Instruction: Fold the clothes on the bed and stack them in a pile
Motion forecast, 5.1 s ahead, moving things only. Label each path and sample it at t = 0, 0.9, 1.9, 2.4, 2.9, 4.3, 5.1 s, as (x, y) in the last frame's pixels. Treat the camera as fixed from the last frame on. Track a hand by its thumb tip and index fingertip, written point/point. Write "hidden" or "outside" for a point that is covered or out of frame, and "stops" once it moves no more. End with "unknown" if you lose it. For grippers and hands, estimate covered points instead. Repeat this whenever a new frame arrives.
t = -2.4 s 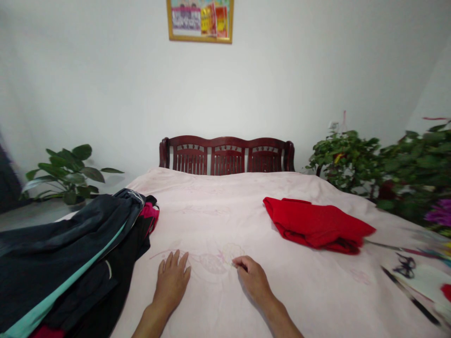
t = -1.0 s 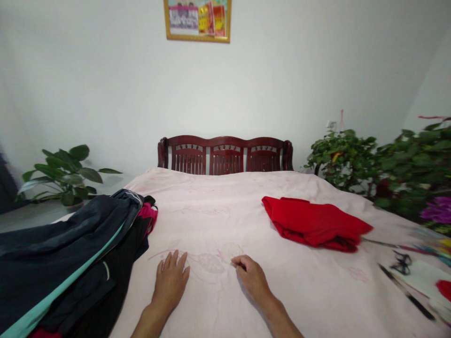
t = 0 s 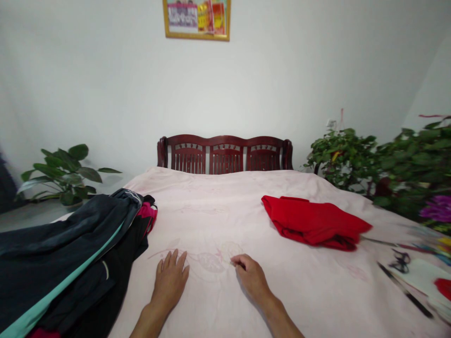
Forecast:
red child's coat: (315, 222) (315, 222) (315, 222) (316, 217) (316, 213) (259, 261) (245, 261)
right hand: (238, 264)/(231, 263) (238, 265)/(231, 262) (304, 237)/(304, 243) unknown

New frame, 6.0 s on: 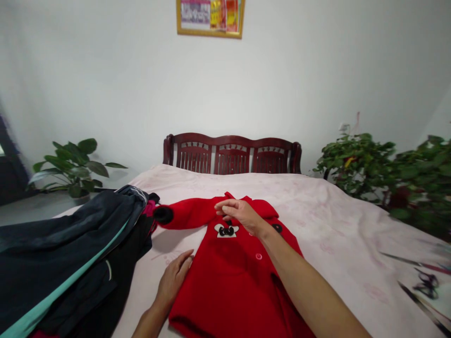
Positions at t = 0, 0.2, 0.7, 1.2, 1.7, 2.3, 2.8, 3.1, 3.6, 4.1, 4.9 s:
red child's coat: (241, 263) (240, 260) (241, 253) (246, 256) (249, 262) (250, 263) (251, 263) (254, 265) (258, 268) stops
left hand: (189, 257)/(193, 251) (190, 257)/(194, 252) (191, 258)/(197, 252) (192, 258)/(198, 253) (193, 274)/(198, 255) (186, 279)/(196, 256) (187, 280)/(197, 257) (185, 281)/(197, 259) (228, 299)/(235, 282) outside/(270, 316) (240, 314)/(250, 298)
right hand: (221, 209)/(216, 206) (243, 223)/(237, 218) (246, 211)/(244, 212) (321, 232)/(315, 230) (315, 269)/(307, 267) (298, 297)/(286, 264) (385, 303)/(386, 285) (338, 287)/(321, 273) (333, 291)/(321, 286) (296, 337)/(287, 323) (310, 328)/(303, 328)

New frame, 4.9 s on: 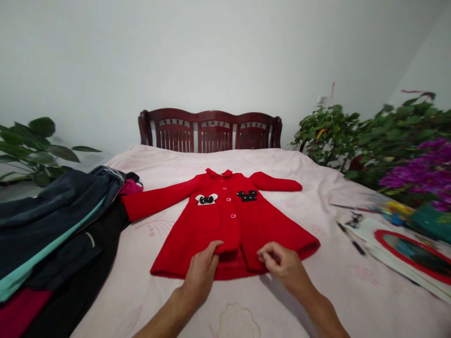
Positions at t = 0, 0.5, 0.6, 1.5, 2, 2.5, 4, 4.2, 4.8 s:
left hand: (214, 255)/(223, 244) (251, 276)/(255, 257) (252, 265)/(251, 258) (247, 258)/(249, 254) (257, 300)/(261, 265) (166, 230)/(168, 231) (174, 248)/(177, 243) (174, 247)/(177, 243) (175, 243)/(177, 242)
right hand: (264, 254)/(261, 256) (274, 266)/(270, 270) (275, 264)/(271, 268) (279, 270)/(276, 274) (246, 232)/(245, 240) (224, 237)/(230, 246) (156, 282)/(159, 283) (153, 329)/(170, 316) (198, 247)/(195, 252)

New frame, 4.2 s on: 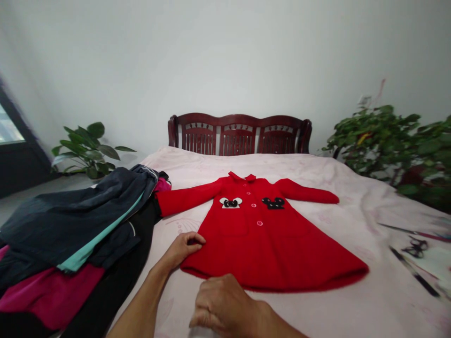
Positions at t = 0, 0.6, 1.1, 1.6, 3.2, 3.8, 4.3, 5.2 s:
red child's coat: (258, 230) (257, 229) (257, 229) (257, 229) (257, 229) (255, 229) (254, 224) (251, 222)
left hand: (202, 247)/(204, 244) (203, 244)/(204, 243) (202, 243)/(204, 243) (202, 243)/(204, 242) (204, 187)/(197, 189) (200, 190)/(198, 191) (202, 172)/(198, 174) (230, 229)/(231, 215)
right hand: (187, 325)/(201, 316) (227, 252)/(223, 256) (235, 253)/(230, 241) (234, 253)/(230, 241) unknown

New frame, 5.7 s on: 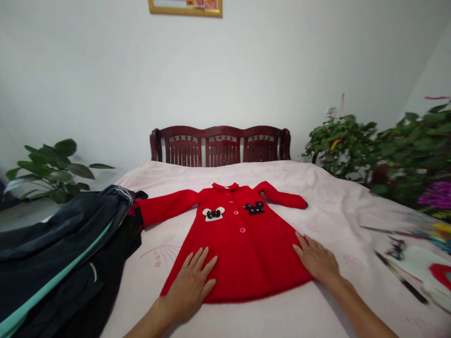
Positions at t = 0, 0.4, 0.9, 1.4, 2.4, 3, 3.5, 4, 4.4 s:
left hand: (215, 279)/(219, 257) (212, 282)/(220, 264) (214, 283)/(225, 277) (219, 281)/(227, 259) (221, 280)/(227, 261) (214, 282)/(225, 270) (212, 284)/(223, 281) stops
right hand: (297, 245)/(299, 233) (305, 254)/(300, 242) (249, 259)/(240, 263) (233, 236)/(233, 237) (226, 241)/(226, 244) (221, 243)/(221, 245) (223, 242)/(222, 246) (245, 259)/(247, 272) (312, 250)/(308, 244)

